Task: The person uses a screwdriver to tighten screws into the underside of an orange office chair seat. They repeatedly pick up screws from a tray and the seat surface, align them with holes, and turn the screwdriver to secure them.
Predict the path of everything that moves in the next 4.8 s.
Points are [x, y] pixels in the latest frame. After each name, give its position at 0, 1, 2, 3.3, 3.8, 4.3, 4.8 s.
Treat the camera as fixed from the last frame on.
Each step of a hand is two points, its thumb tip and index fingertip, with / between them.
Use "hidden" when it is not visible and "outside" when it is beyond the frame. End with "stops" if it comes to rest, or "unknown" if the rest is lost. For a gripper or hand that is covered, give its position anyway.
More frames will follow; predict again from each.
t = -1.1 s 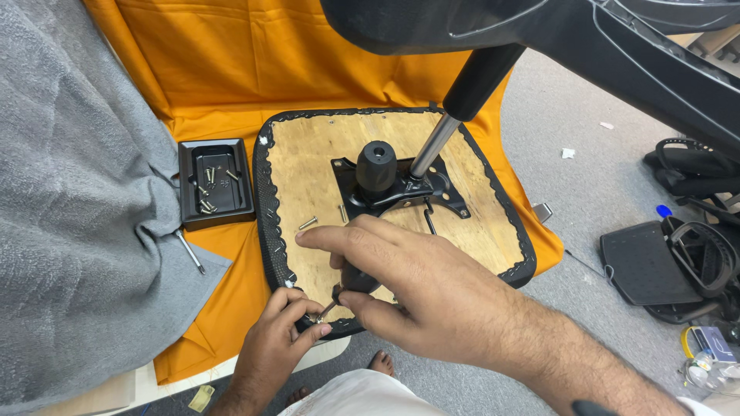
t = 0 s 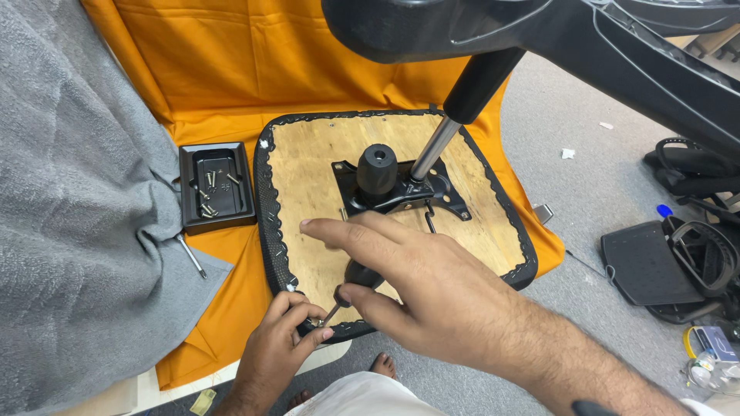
right hand: [340, 297]/[307, 227] [359, 295]/[303, 220] [339, 302]/[309, 239] [341, 306]/[321, 242] [351, 305]/[304, 238] [343, 305]/[291, 241] [339, 302]/[305, 226]

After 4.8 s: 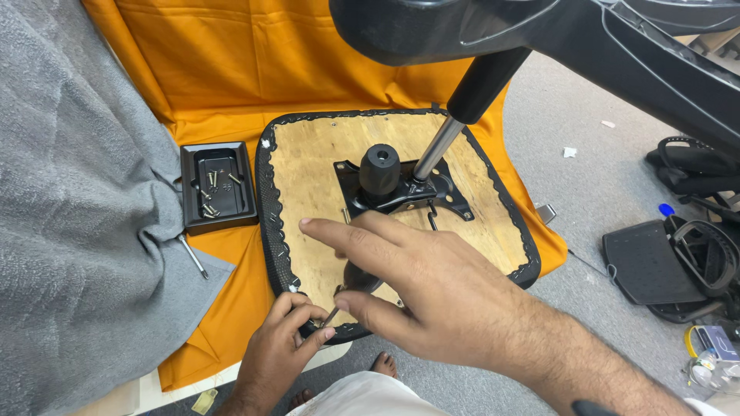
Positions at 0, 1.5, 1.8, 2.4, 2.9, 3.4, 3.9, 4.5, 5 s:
right hand: [341, 303]/[307, 227] [338, 306]/[313, 251] [339, 300]/[300, 219] [343, 294]/[313, 213] [337, 296]/[317, 233] [338, 310]/[317, 228] [354, 302]/[308, 223] [344, 298]/[313, 213] [350, 300]/[322, 223]

